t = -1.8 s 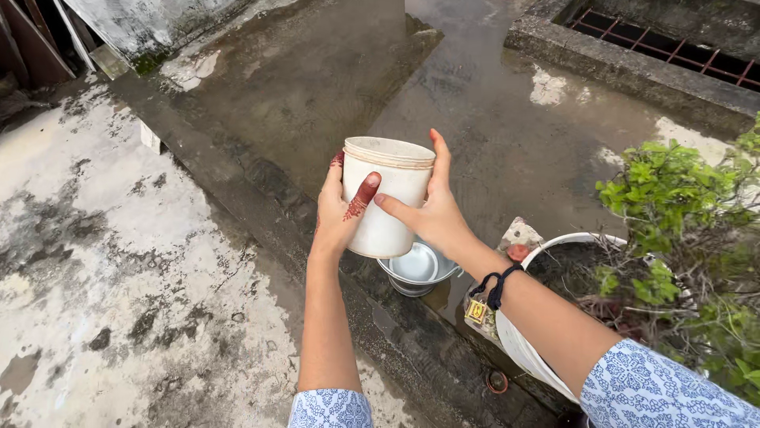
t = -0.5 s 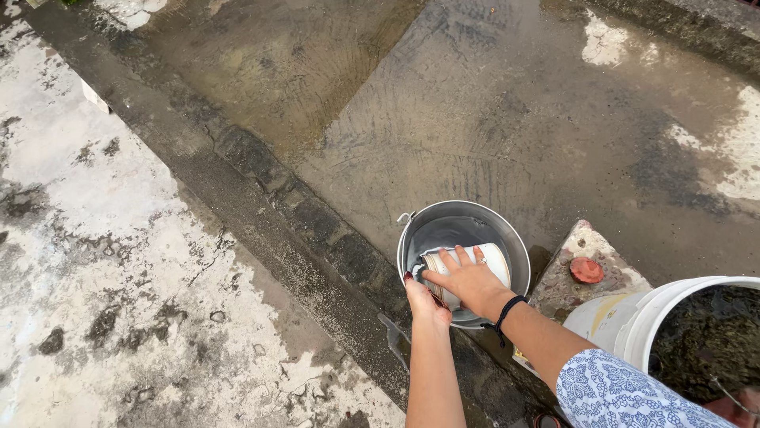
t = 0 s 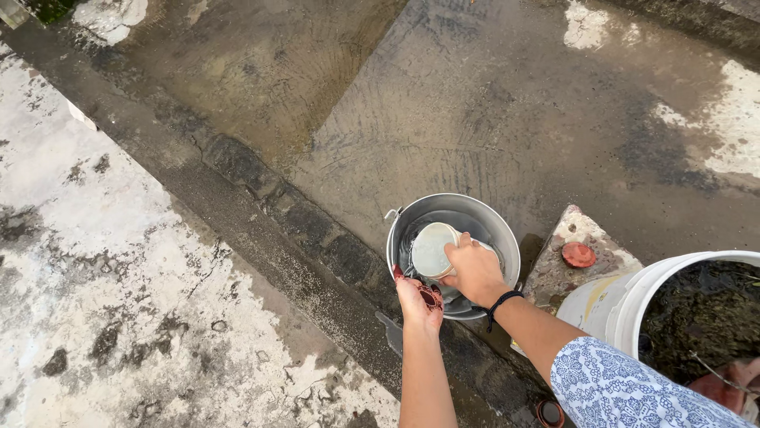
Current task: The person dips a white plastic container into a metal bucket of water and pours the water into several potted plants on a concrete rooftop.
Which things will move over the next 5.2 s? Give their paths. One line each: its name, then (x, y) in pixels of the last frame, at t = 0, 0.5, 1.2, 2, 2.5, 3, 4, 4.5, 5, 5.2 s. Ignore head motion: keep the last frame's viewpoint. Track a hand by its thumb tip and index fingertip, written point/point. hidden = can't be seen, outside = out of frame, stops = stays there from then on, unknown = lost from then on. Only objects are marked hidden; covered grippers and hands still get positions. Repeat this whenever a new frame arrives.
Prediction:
white plastic container: (446, 253) (478, 221) (577, 167) hidden hidden hidden hidden hidden hidden hidden
left hand: (398, 265)/(424, 254) (399, 248)/(416, 238) (397, 121)/(477, 72) unknown
right hand: (445, 284)/(453, 256) (454, 237)/(485, 236) (599, 241)/outside unknown

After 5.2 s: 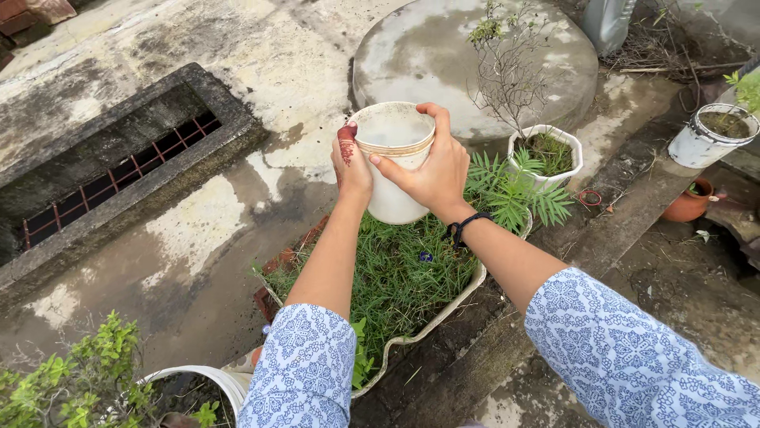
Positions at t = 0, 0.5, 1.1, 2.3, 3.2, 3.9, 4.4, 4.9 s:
white plastic container: (395, 162) (398, 162) (397, 187) (400, 218) (401, 223) (403, 228) stops
left hand: (345, 127)/(355, 126) (348, 121)/(375, 124) (358, 146)/(376, 150) (383, 174)/(388, 192) (384, 181)/(388, 200) (384, 185)/(388, 204) (379, 187)/(384, 208) (379, 189)/(383, 210)
right hand: (373, 156)/(420, 106) (380, 151)/(422, 111) (381, 179)/(436, 128) (397, 203)/(418, 189) (405, 205)/(417, 202) (407, 206)/(418, 203) (404, 207)/(415, 205) (404, 208)/(413, 207)

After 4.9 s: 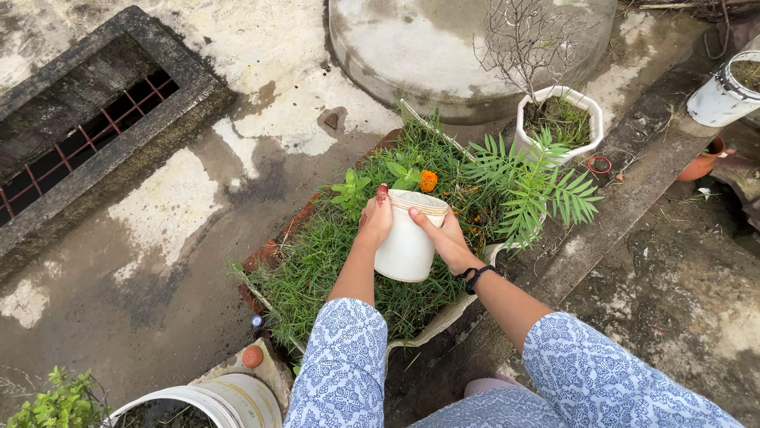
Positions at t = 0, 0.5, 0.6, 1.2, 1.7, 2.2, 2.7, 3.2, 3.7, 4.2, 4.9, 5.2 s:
right hand: (415, 213)/(423, 205) (415, 214)/(423, 208) (414, 213)/(422, 207) (415, 214)/(425, 207) (415, 213)/(421, 206) (408, 220)/(431, 202) (410, 220)/(431, 204) (413, 220)/(433, 203) stops

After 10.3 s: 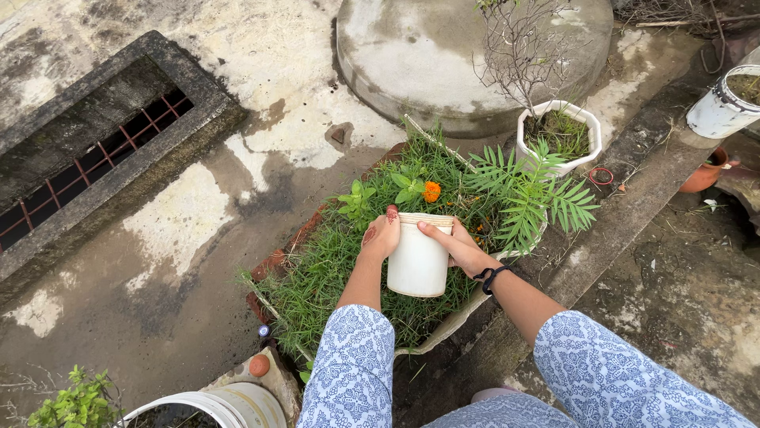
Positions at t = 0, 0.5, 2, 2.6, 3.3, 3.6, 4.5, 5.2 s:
white plastic container: (419, 254) (420, 255) (419, 253) (418, 253) (418, 252) (418, 251) (410, 240) (413, 239)
left hand: (389, 206)/(392, 226) (390, 205)/(393, 226) (389, 205)/(392, 227) (388, 205)/(391, 227) (387, 205)/(388, 226) (375, 194)/(378, 212) (358, 200)/(349, 206) (385, 197)/(390, 214)
right hand: (423, 225)/(435, 222) (425, 225)/(436, 223) (424, 223)/(434, 221) (423, 224)/(434, 222) (422, 224)/(433, 221) (424, 223)/(433, 219) (415, 213)/(426, 204) (420, 211)/(431, 207)

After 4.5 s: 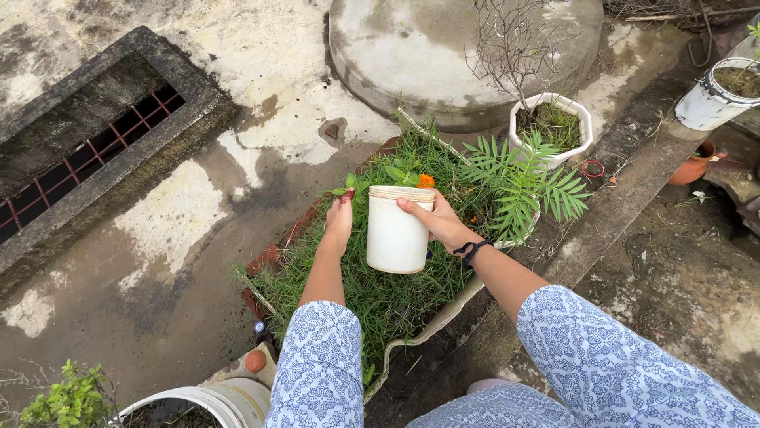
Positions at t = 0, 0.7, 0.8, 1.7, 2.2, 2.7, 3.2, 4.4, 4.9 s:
white plastic container: (399, 229) (402, 229) (402, 230) (409, 235) stops
left hand: (348, 191)/(339, 197) (374, 187)/(380, 205) (375, 187)/(382, 205) (382, 193)/(388, 214) (383, 194)/(390, 218) (384, 194)/(393, 221) (384, 196)/(395, 223) (389, 194)/(401, 220) (389, 194)/(395, 217)
right hand: (402, 202)/(414, 194) (408, 200)/(420, 197) (408, 201)/(420, 199) (414, 203)/(424, 205) stops

